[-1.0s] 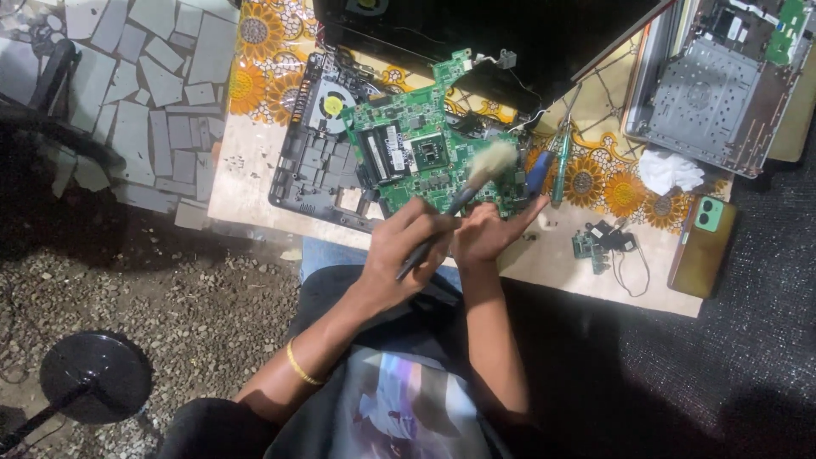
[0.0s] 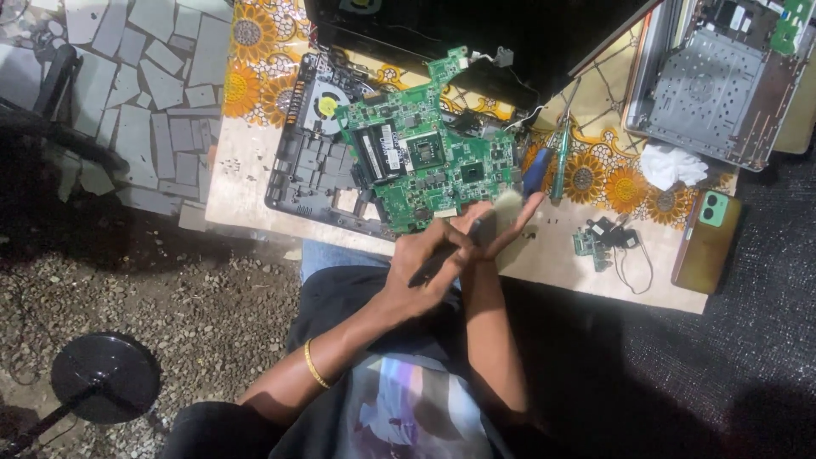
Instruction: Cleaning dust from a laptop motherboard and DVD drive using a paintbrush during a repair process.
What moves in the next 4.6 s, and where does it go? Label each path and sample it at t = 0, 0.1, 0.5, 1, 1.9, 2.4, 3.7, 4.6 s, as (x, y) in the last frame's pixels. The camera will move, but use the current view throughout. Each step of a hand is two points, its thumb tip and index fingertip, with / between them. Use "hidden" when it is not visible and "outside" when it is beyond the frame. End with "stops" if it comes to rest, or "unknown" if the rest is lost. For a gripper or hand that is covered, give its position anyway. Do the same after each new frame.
paintbrush with dark handle: (472, 232) (464, 215) (460, 209) (456, 238) (449, 225) (466, 213) (488, 241) (368, 236)
left hand: (470, 249)/(472, 245) (460, 231)/(464, 221) (453, 226)/(459, 219) (463, 260)/(452, 260) (450, 232)/(448, 235) (466, 232)/(467, 227) (478, 265)/(477, 260) (380, 257)/(380, 250)
right hand: (531, 198)/(492, 168) (541, 199)/(506, 176) (535, 208)/(488, 205) (538, 201)/(500, 182) (544, 209)/(496, 188) (559, 193)/(517, 164) (536, 203)/(479, 149) (540, 208)/(501, 234)

